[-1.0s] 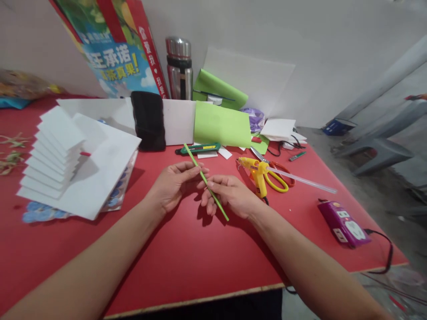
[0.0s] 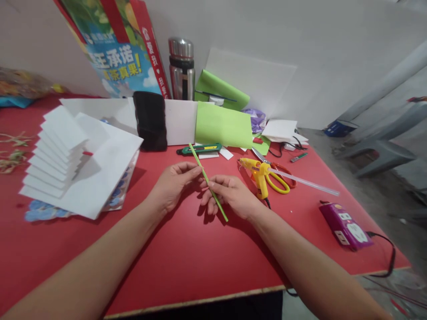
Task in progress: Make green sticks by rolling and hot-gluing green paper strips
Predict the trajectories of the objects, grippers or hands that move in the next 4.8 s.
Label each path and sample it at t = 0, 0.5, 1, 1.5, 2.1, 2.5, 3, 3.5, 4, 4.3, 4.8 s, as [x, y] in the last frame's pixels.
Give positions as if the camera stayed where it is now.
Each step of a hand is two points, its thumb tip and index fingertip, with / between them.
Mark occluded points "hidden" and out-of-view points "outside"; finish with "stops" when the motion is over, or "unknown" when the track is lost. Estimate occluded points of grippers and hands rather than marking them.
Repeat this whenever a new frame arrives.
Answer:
rolled green paper stick: [208, 182] [208, 186] [204, 188] [203, 194] [207, 199] [211, 206] [212, 203] [209, 207] [202, 195] [207, 200] [212, 205]
left hand: [206, 168]/[202, 173] [191, 155]/[194, 160] [196, 166]/[197, 168] [198, 166]/[198, 171] [215, 177]/[208, 184] [221, 182]/[212, 190] [221, 185]/[214, 193] [222, 187]/[215, 193] [213, 178]/[206, 182] [217, 184]/[215, 186] [224, 191]/[219, 193]
right hand: [205, 183]/[202, 188] [206, 185]/[203, 193] [201, 190]/[199, 197] [201, 190]/[200, 198] [217, 169]/[217, 172] [216, 176]/[216, 180] [219, 174]/[219, 177] [220, 174]/[220, 178] [258, 204]/[272, 219] [245, 181]/[238, 183] [222, 175]/[222, 180]

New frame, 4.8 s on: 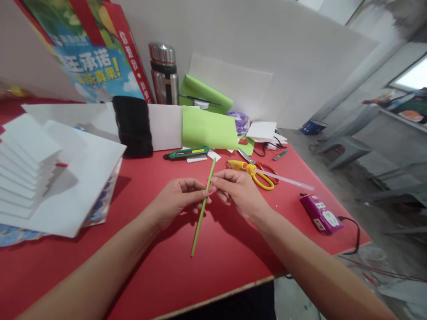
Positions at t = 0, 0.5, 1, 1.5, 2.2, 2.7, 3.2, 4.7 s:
rolled green paper stick: [203, 208] [203, 208] [197, 200] [191, 193] [192, 194] [192, 192] stops
yellow hot glue gun: [246, 169] [246, 169] [245, 172] [236, 158] [228, 171] [227, 171] [225, 174] [249, 165]
left hand: [213, 193]/[209, 196] [211, 191]/[208, 193] [204, 183]/[199, 185] [197, 178]/[193, 180] [200, 179]/[194, 181] [199, 179]/[193, 181] [198, 178]/[192, 179] [196, 176]/[192, 178]
right hand: [211, 178]/[212, 183] [212, 170]/[208, 176] [244, 186]/[247, 180] [228, 163]/[225, 171] [219, 175]/[221, 192] [218, 177]/[222, 193] [217, 180]/[225, 198] [240, 166]/[245, 177]

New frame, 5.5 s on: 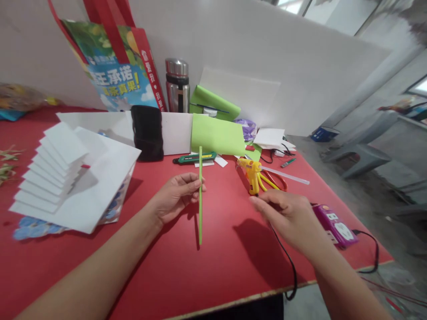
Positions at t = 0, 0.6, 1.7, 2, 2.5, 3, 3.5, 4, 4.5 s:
rolled green paper stick: [200, 196] [209, 208] [199, 211] [200, 208] [202, 209] [210, 215] [206, 208] [209, 214] [209, 221]
left hand: [206, 184]/[202, 184] [216, 195]/[213, 195] [214, 193]/[215, 186] [213, 192]/[210, 187] [216, 195]/[211, 197] [219, 198]/[217, 202] [217, 197]/[209, 198] [222, 201]/[213, 204] [224, 207]/[215, 209]
right hand: [251, 197]/[261, 213] [213, 172]/[207, 177] [226, 160]/[213, 172] [221, 165]/[214, 173] [216, 174]/[217, 179] [217, 175]/[219, 181] [207, 185]/[216, 190] [208, 179]/[222, 191] [220, 163]/[225, 192]

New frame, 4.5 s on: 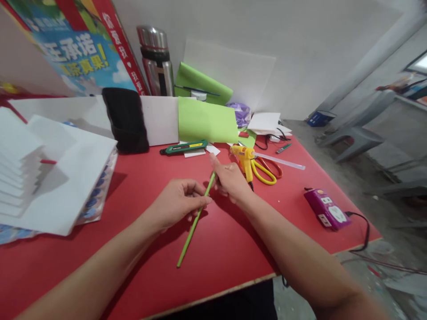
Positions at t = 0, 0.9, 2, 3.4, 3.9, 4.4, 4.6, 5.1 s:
rolled green paper stick: [198, 215] [191, 224] [195, 224] [198, 228] [198, 225] [199, 223] [200, 218] [195, 211]
left hand: [214, 199]/[205, 202] [210, 185]/[203, 196] [205, 180]/[205, 189] [198, 174]/[191, 178] [192, 169]/[192, 176] [200, 179]/[187, 192] [190, 168]/[189, 180] [210, 185]/[199, 161]
right hand: [208, 152]/[215, 183] [201, 163]/[202, 177] [204, 160]/[203, 173] [206, 158]/[205, 170] [208, 157]/[206, 169] stops

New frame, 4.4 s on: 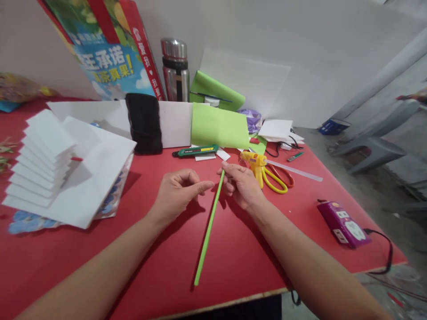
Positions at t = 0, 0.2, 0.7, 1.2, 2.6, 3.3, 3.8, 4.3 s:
rolled green paper stick: [209, 227] [211, 222] [206, 214] [203, 216] [196, 192] [198, 189] [200, 193] [206, 202]
left hand: [213, 182]/[200, 195] [203, 171]/[201, 182] [223, 189]/[210, 165] [223, 192]/[210, 162] [202, 173]/[189, 155] [196, 171]/[183, 154] [190, 167]/[183, 152] [200, 176]/[193, 158]
right hand: [222, 160]/[218, 172] [225, 159]/[221, 170] [223, 160]/[219, 172] [211, 170]/[220, 185] [219, 160]/[224, 181] [200, 184]/[197, 194] [198, 192]/[194, 201] [200, 188]/[197, 197]

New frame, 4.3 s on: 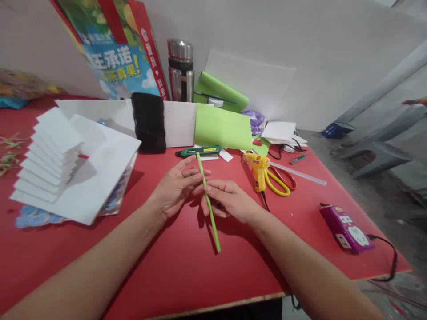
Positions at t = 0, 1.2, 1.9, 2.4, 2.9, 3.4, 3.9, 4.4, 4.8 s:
left hand: [204, 176]/[196, 157] [199, 170]/[192, 155] [198, 172]/[187, 153] [211, 179]/[197, 157] [199, 171]/[188, 155] [193, 168]/[186, 152] [199, 168]/[185, 142] [198, 170]/[185, 142] [205, 175]/[187, 142]
right hand: [203, 187]/[200, 197] [203, 186]/[201, 194] [199, 197]/[200, 207] [200, 192]/[200, 199] [200, 197]/[201, 206] [200, 197]/[201, 207] [197, 200]/[198, 208] [201, 199]/[199, 207] [202, 194]/[200, 201]

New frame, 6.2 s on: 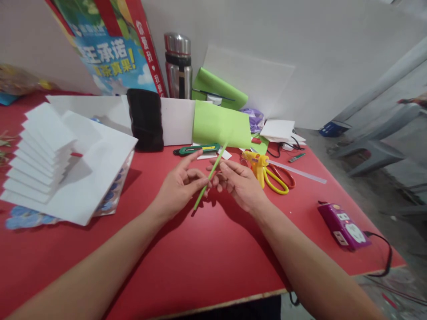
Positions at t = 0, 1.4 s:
rolled green paper stick: [210, 177] [146, 103]
left hand: [213, 178]/[202, 152] [157, 143]/[134, 124]
right hand: [221, 163]/[212, 161] [158, 197]/[163, 170]

